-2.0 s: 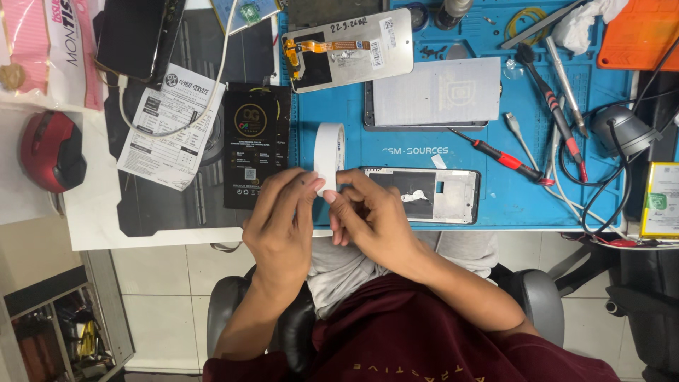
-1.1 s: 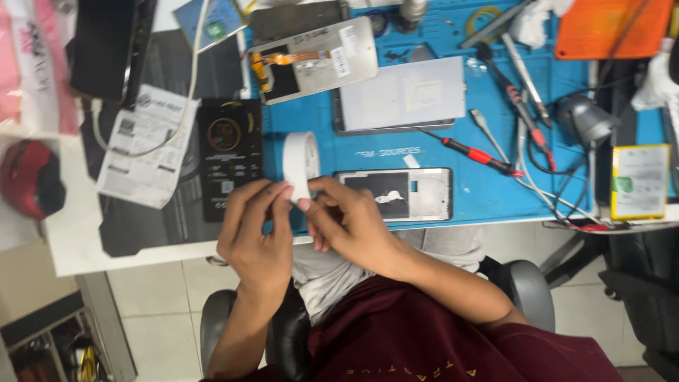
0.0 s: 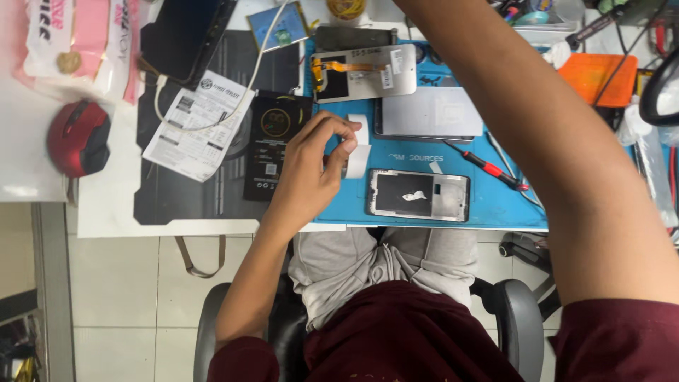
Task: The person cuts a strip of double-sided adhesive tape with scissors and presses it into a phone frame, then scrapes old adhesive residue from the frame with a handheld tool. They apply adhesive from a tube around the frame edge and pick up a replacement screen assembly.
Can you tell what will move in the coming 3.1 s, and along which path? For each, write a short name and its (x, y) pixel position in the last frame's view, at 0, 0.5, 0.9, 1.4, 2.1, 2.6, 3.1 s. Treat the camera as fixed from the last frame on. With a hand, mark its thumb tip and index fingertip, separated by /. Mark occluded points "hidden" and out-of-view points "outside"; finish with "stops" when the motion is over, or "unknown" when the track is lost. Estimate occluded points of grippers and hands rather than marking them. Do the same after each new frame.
black-handled scissors: hidden (486, 38) (439, 181) (414, 171) (408, 168) stops

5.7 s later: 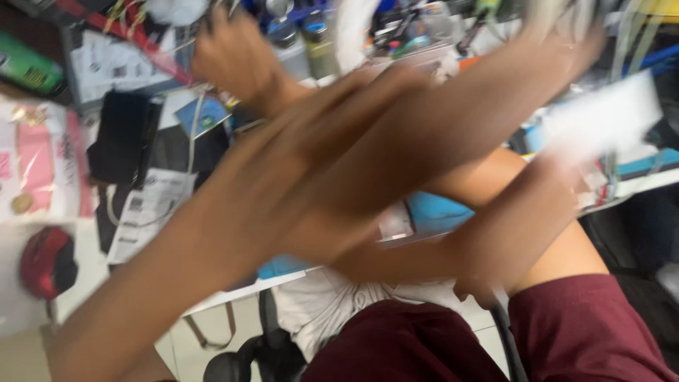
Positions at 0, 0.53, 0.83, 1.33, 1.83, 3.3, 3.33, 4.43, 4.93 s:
small white tape strip with backing: (605, 119) hidden hidden hidden (379, 222) (373, 224) stops

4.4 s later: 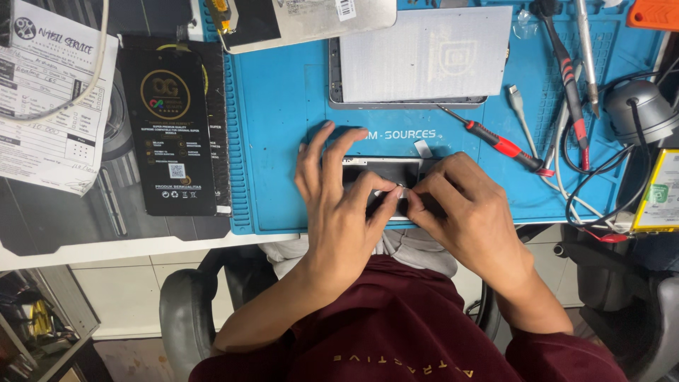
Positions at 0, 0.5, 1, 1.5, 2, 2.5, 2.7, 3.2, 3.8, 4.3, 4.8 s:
small white tape strip with backing: (404, 193) (400, 191) (396, 190) (394, 191) (390, 191) (399, 191) (398, 190) (396, 195) (396, 195) (396, 195) (399, 201)
black and silver phone frame: (403, 187) (403, 187) (403, 187) (403, 187) (403, 187) (403, 187) (403, 187) (403, 187) (403, 187) (393, 198) (400, 200)
silver craft knife: (587, 53) (587, 53) (587, 53) (587, 53) (587, 53) (587, 53) (587, 53) (587, 53) (574, 26) (569, 192) (489, 229)
left hand: (401, 192)/(380, 189) (392, 221)/(392, 198) (390, 215)/(386, 189) (386, 218)/(382, 195) (394, 228)/(381, 190) (394, 232)/(386, 197) (398, 238)/(391, 196) (393, 229)/(382, 182) (392, 235)/(384, 153) (402, 210)/(396, 174) (412, 215)/(395, 174)
right hand: (408, 200)/(422, 192) (417, 218)/(424, 197) (396, 225)/(408, 192) (389, 230)/(405, 190) (387, 229)/(402, 189) (388, 235)/(415, 193) (391, 238)/(412, 197) (423, 225)/(459, 193) (587, 67)/(608, 27) (541, 182)/(567, 179) (456, 217)/(490, 218)

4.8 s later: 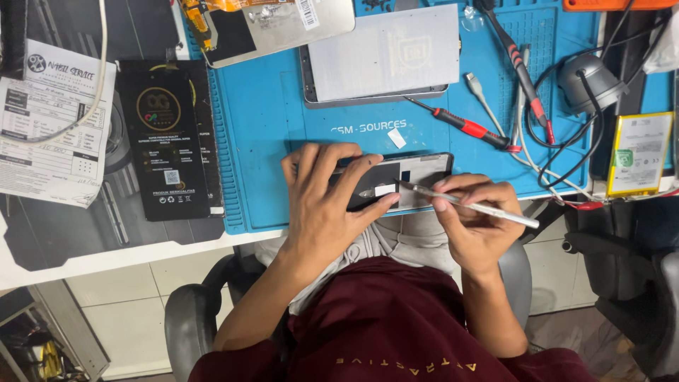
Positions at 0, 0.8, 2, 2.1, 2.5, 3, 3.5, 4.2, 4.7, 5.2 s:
silver craft knife: (472, 207) (477, 208) (477, 208) (477, 208) (476, 208) (478, 209) (478, 211) (487, 206) (557, 165) (531, 74)
left hand: (396, 198)/(375, 160) (397, 199)/(375, 159) (395, 202)/(376, 163) (395, 202)/(376, 163) (396, 203)/(376, 163) (397, 203)/(377, 163) (396, 204)/(377, 164) (384, 195)/(398, 178) (378, 190)/(384, 187) (377, 186)/(372, 191)
right hand: (440, 199)/(471, 196) (438, 203)/(464, 197) (437, 204)/(463, 198) (437, 204)/(464, 198) (438, 204)/(464, 199) (438, 204)/(465, 200) (436, 205)/(464, 202) (448, 199)/(476, 194) (505, 139)/(532, 135) (519, 83)/(530, 51)

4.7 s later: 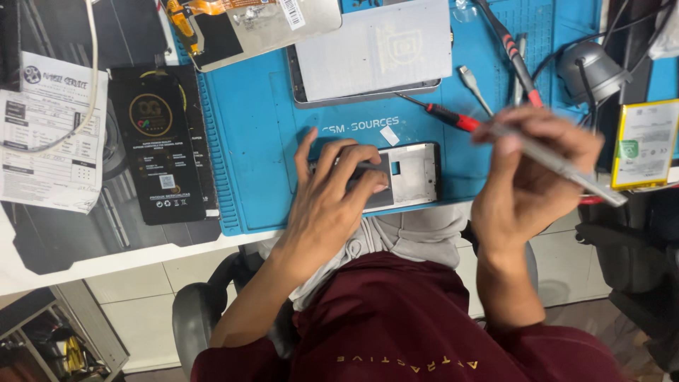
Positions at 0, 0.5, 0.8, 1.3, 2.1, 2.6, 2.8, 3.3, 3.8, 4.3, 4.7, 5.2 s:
small white tape strip with backing: hidden hidden hidden (283, 160) (258, 133) stops
silver craft knife: (552, 159) (526, 63) (531, 62) (535, 69) stops
small white tube cap: hidden hidden hidden hidden hidden hidden hidden hidden hidden hidden (353, 256) (341, 236)
left hand: (372, 188)/(379, 185) (370, 185)/(366, 189) (344, 181)/(345, 182) (276, 155)/(264, 156) (308, 195)/(282, 138) (324, 218)/(299, 139) (326, 220)/(299, 143) (319, 209)/(299, 152) (277, 202)/(264, 177) (294, 205)/(269, 168) (355, 264)/(348, 247) (359, 234)/(346, 223)
right hand: (497, 133)/(524, 129) (512, 74)/(523, 41) (515, 95)/(528, 56) (401, 199)/(412, 133) (400, 207)/(415, 122) (586, 158)/(629, 129) outside outside unknown

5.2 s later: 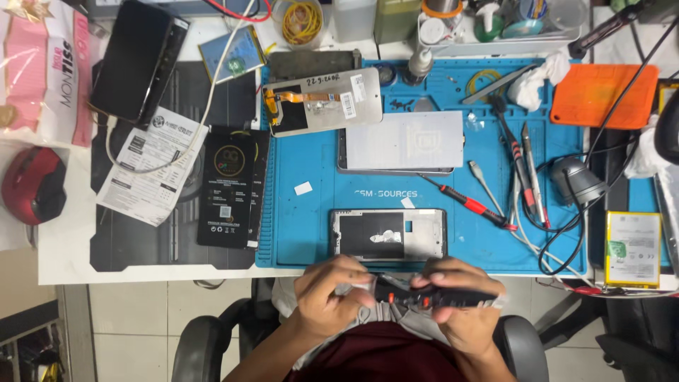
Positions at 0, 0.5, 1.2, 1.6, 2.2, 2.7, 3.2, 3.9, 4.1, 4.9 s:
black and silver phone frame: (388, 235) (388, 235) (391, 236) (394, 215) (402, 229) stops
black adhesive tube: (435, 297) (474, 281) (483, 254) (516, 268) (443, 263) (431, 258) (431, 257) (427, 259) (426, 260) (421, 261)
small white tube cap: (355, 288) hidden hidden (296, 208) stops
left hand: (371, 289)/(361, 279) (324, 244)/(332, 254) (348, 274)/(313, 182) (351, 222)/(371, 150) (342, 183)/(415, 168) (341, 186)/(414, 175) stops
right hand: (439, 313)/(430, 271) (483, 302)/(479, 264) (490, 265)/(484, 237) (532, 288)/(511, 242) (403, 241)/(425, 229) (397, 232)/(420, 223) stops

